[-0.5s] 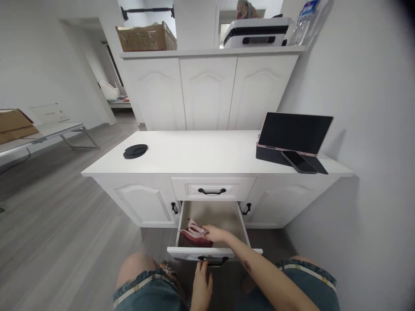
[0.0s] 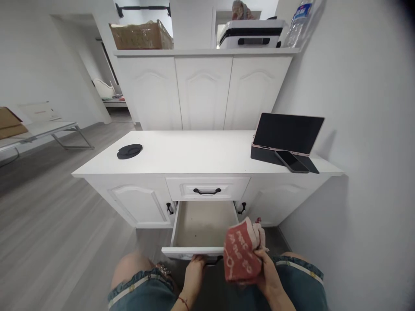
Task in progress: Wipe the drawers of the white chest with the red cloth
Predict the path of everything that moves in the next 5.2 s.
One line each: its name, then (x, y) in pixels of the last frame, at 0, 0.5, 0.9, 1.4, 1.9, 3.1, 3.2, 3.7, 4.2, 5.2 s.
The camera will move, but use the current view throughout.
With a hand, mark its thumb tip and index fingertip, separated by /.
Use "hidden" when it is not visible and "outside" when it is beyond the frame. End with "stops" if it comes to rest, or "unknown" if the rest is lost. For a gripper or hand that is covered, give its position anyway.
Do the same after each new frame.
red patterned cloth: (243, 252) (251, 253) (256, 253) (217, 241) (188, 242) (245, 245) (250, 240) (212, 228) (172, 239) (206, 277)
white drawer with black handle: (207, 255) (206, 247) (207, 235) stops
left hand: (203, 267)/(210, 264) (205, 256)/(209, 255) (205, 244)/(208, 243) (201, 258)/(207, 244) (190, 287)/(192, 275) (197, 284)/(203, 276) (198, 287)/(203, 279) (200, 292)/(207, 287) (199, 296)/(207, 291) (203, 263)/(208, 248)

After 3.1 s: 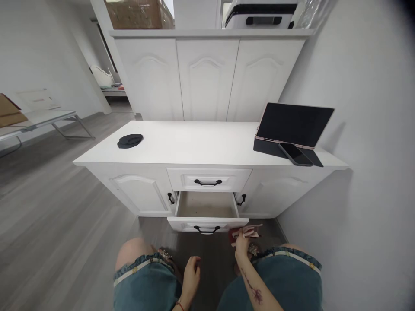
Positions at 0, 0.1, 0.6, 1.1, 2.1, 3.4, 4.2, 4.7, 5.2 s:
red patterned cloth: (243, 233) (248, 229) (211, 217) (173, 226) (205, 261) (219, 266) hidden hidden (218, 265)
white drawer with black handle: (207, 225) (207, 225) (207, 225) (207, 225) (207, 225) (206, 213) (206, 203) (206, 199) (206, 198)
left hand: (196, 267)/(202, 260) (197, 269)/(202, 263) (199, 274)/(205, 270) (198, 277)/(206, 273) (202, 249)/(207, 235) (200, 234)/(209, 218) (201, 222)/(208, 208) (202, 215)/(208, 203) (202, 215)/(208, 202)
right hand: (240, 226)/(241, 227) (240, 225)/(245, 225) (208, 234)/(203, 229) (171, 239)/(171, 237) (202, 258)/(199, 251) (214, 264)/(213, 262) unknown

